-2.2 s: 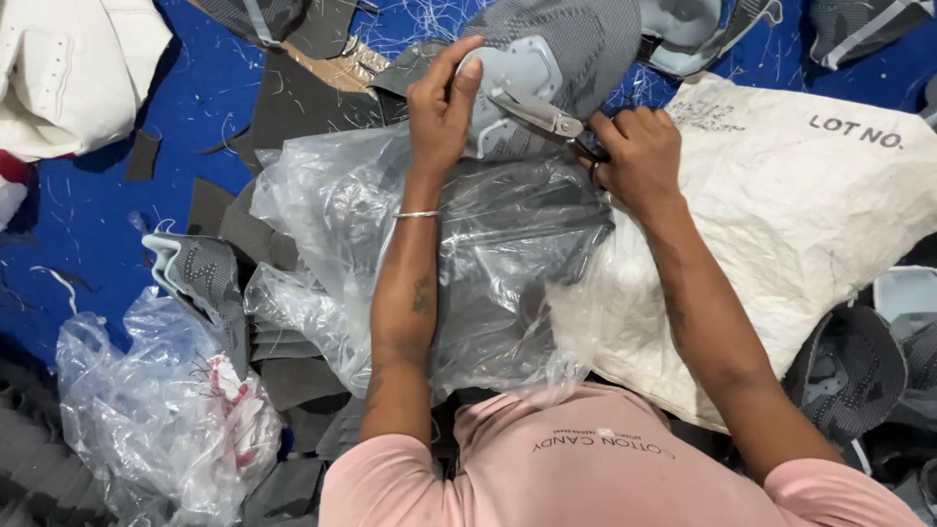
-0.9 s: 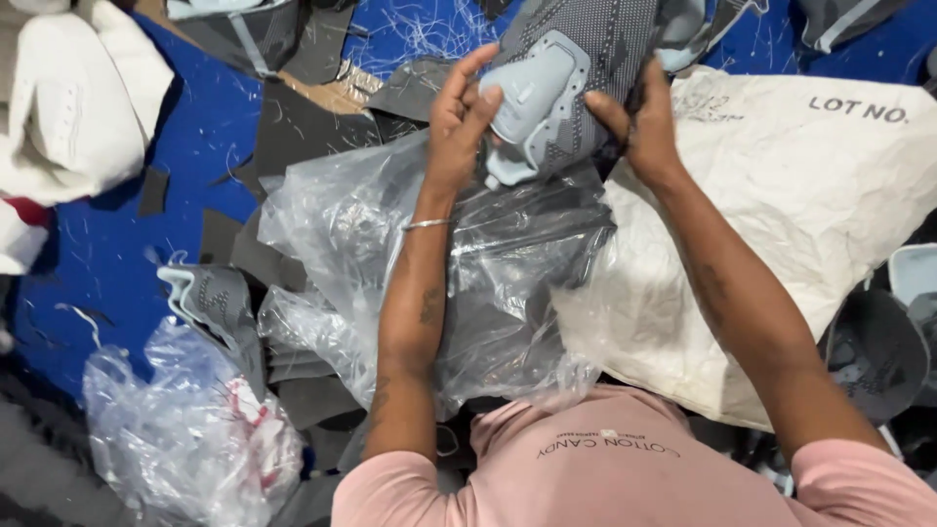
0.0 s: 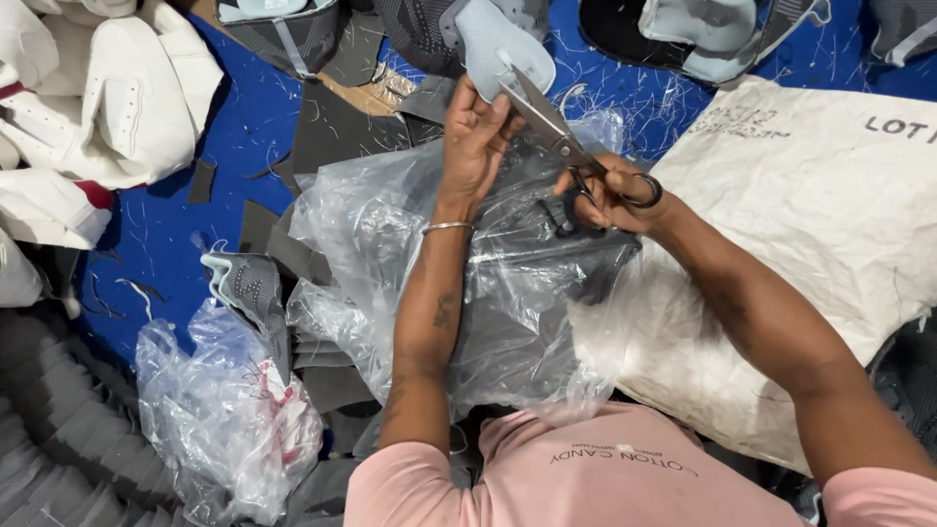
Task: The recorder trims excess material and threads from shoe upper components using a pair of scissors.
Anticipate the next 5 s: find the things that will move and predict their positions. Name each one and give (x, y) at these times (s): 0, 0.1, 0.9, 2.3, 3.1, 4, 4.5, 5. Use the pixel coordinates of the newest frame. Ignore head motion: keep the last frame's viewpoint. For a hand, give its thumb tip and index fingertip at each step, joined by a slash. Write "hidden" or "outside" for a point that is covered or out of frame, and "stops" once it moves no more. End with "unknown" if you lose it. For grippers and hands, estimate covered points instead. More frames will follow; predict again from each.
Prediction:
metal scissors with black handles: (571, 149) (570, 149) (576, 146) (583, 133) (687, 62) (653, 144) (668, 123) (655, 135)
grey knit shoe upper with pale blue tongue: (476, 32) (473, 33) (481, 40) (491, 39) (517, 48) (593, 53) (603, 64) (607, 55)
left hand: (501, 100)/(497, 64) (502, 101)/(498, 61) (509, 102)/(504, 61) (523, 105)/(518, 64) (511, 113)/(517, 64) (537, 93)/(504, 41) (561, 122)/(569, 101) (617, 176)/(564, 76)
right hand: (614, 175)/(559, 193) (621, 170)/(562, 193) (633, 159)/(569, 192) (649, 144)/(573, 182) (641, 110)/(651, 82) (600, 131)/(594, 106) (613, 119)/(596, 77) (601, 126)/(593, 85)

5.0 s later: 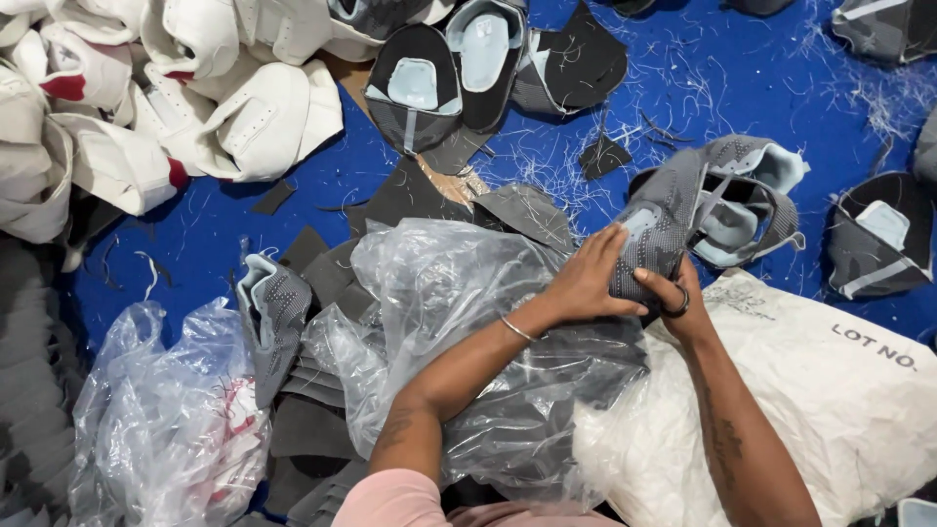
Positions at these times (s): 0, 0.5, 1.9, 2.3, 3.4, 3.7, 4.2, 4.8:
metal scissors with black handles: (681, 293) (655, 251) (711, 286) (720, 254) (682, 252) (690, 254) (683, 250) (639, 250)
grey knit shoe upper with pale blue tongue: (659, 227) (631, 234) (647, 253) (611, 225) (632, 236) (625, 229) (600, 198) (593, 191)
left hand: (641, 315)/(622, 230) (631, 282)/(618, 221) (594, 261)/(611, 251) (575, 247)/(575, 228) (581, 219)/(583, 207) (524, 192)/(512, 178) (570, 209)/(572, 184) (594, 232)/(589, 220)
right hand: (644, 271)/(642, 243) (623, 293)/(641, 240) (678, 277)/(677, 248) (677, 262)/(684, 248) (648, 274)/(663, 257) (657, 271)/(674, 253) (650, 267)/(671, 250) (612, 280)/(649, 251)

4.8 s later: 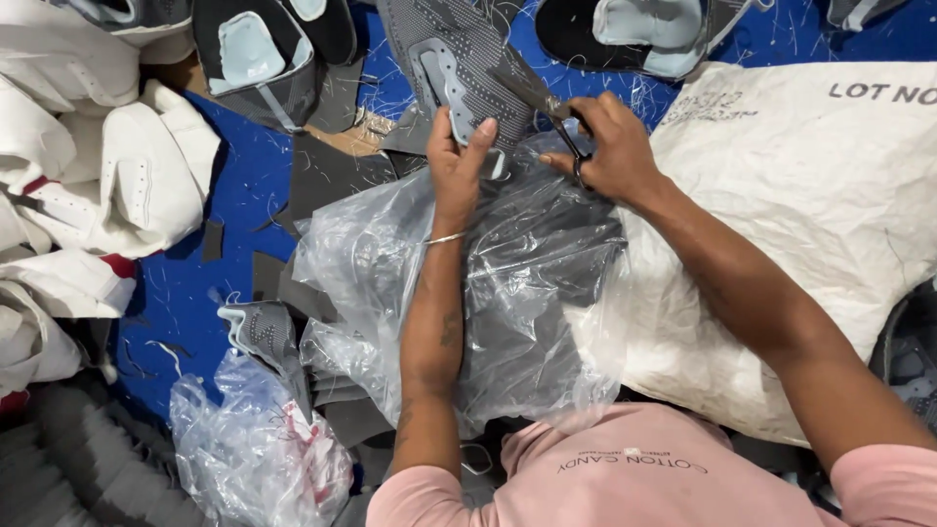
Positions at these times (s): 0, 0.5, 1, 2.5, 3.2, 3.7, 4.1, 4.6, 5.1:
metal scissors with black handles: (553, 111) (551, 125) (548, 113) (629, 61) (627, 59) (627, 68) (628, 60) (613, 79) (623, 72)
grey knit shoe upper with pale blue tongue: (461, 73) (459, 67) (464, 69) (556, 116) (532, 98) (543, 108) (538, 95) (521, 84) (535, 93)
left hand: (488, 124)/(478, 109) (487, 125)/(479, 106) (489, 128)/(485, 111) (499, 122)/(513, 109) (488, 125)/(482, 113) (503, 120)/(482, 101) (499, 127)/(489, 125) (523, 143)/(510, 141) (529, 148)/(517, 147)
right hand: (541, 163)/(565, 106) (533, 167)/(552, 122) (546, 150)/(561, 127) (597, 112)/(575, 71) (596, 119)/(591, 75) (589, 119)/(578, 70) (592, 115)/(578, 73) (574, 155)/(609, 77) (596, 115)/(614, 95)

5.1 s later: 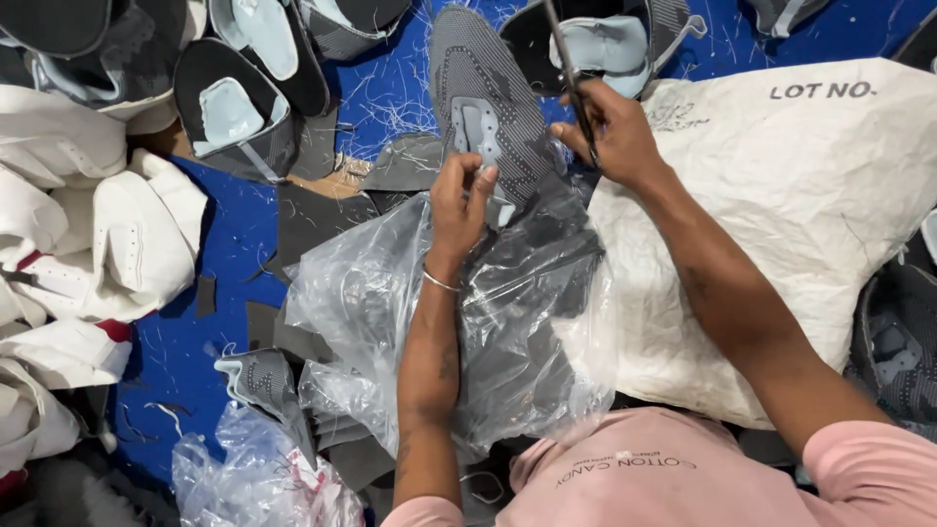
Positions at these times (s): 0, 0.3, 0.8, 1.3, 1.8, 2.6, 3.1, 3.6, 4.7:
metal scissors with black handles: (572, 85) (571, 97) (568, 107) (602, 74) (575, 87) (536, 158) (517, 150) (570, 68) (519, 124)
grey knit shoe upper with pale blue tongue: (490, 117) (475, 116) (457, 117) (511, 112) (492, 119) (520, 67) (406, 87) (476, 149) (360, 167)
left hand: (492, 168)/(482, 169) (475, 162)/(467, 159) (455, 155)/(450, 145) (459, 144)/(453, 124) (433, 151)/(441, 163) (521, 126)/(483, 87) (378, 135)/(374, 125) (411, 176)/(417, 166) (422, 184)/(393, 147)
right hand: (553, 128)/(568, 107) (549, 136)/(562, 114) (537, 145)/(556, 129) (575, 111)/(553, 79) (556, 118)/(556, 117) (524, 164)/(506, 145) (509, 179)/(479, 150) (553, 107)/(526, 67) (512, 184)/(503, 142)

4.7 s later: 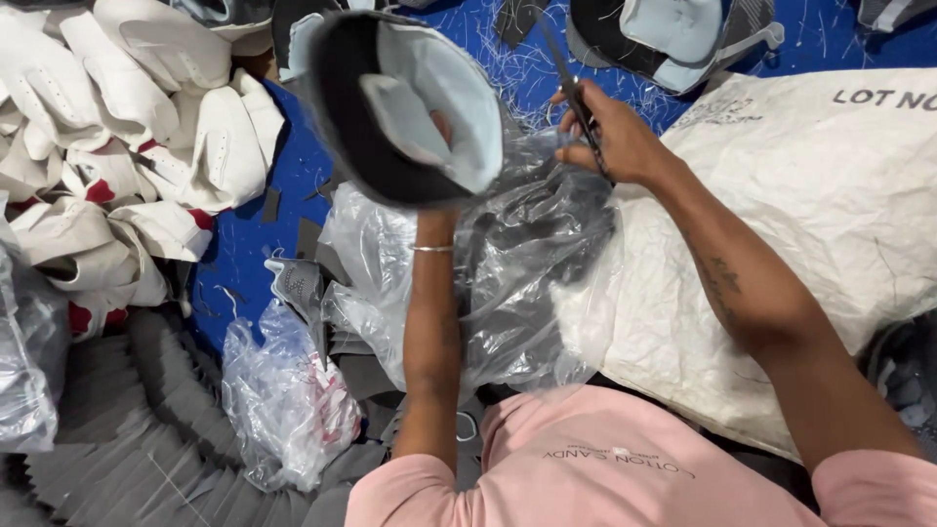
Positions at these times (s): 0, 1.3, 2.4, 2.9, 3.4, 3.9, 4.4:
metal scissors with black handles: (574, 97) (548, 133) (544, 141) (543, 147) (540, 146) (530, 147) (525, 150)
grey shoe upper with heel strap: (305, 44) (305, 44) (305, 44) (305, 44) (305, 44) (237, 44) hidden
left hand: (465, 139)/(446, 97) (738, 221)/(785, 190) (332, 7)/(330, 15) unknown
right hand: (552, 156)/(554, 113) (550, 165)/(558, 146) (541, 167)/(562, 153) (542, 173)/(560, 158) (538, 170)/(556, 152) (533, 172)/(550, 159) (524, 170)/(542, 156)

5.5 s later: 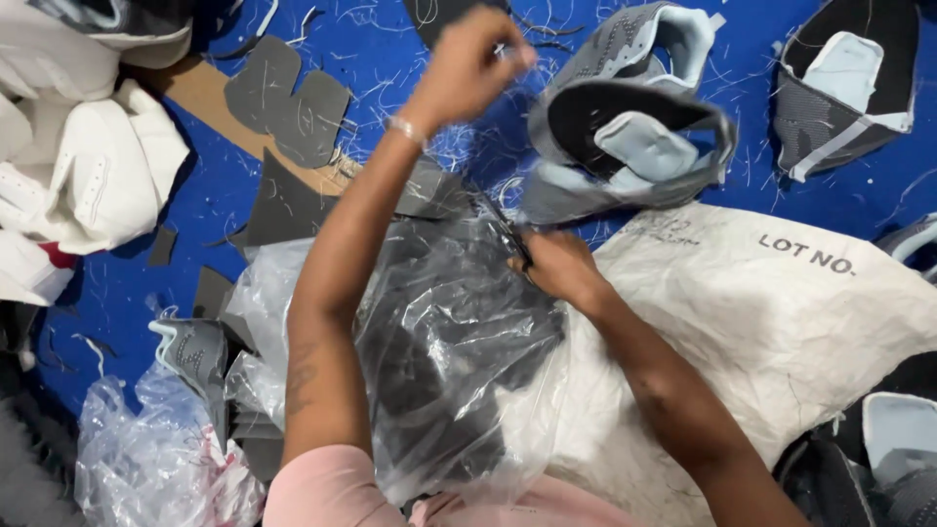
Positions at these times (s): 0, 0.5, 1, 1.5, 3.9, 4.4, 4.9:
metal scissors with black handles: (511, 239) (505, 239) (508, 238) hidden (513, 250) (504, 258) (498, 242)
grey shoe upper with black lining: (564, 190) (529, 60) stops
grey shoe upper with black lining and pale tongue: hidden hidden hidden (592, 127) (617, 120) stops

